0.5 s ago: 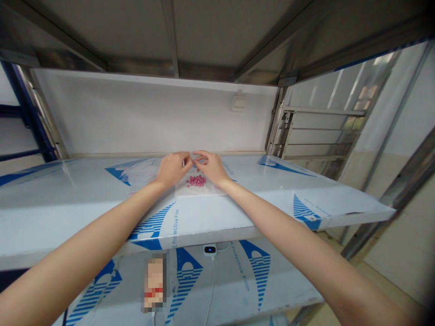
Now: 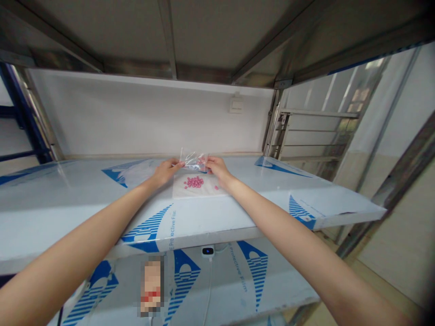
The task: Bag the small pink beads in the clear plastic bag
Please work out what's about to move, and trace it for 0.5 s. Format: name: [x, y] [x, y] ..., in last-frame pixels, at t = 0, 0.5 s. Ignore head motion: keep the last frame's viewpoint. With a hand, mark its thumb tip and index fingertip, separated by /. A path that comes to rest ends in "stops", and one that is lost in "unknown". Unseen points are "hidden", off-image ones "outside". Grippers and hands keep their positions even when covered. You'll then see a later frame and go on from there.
right hand: [202, 162]/[198, 160] [199, 174]/[198, 171]

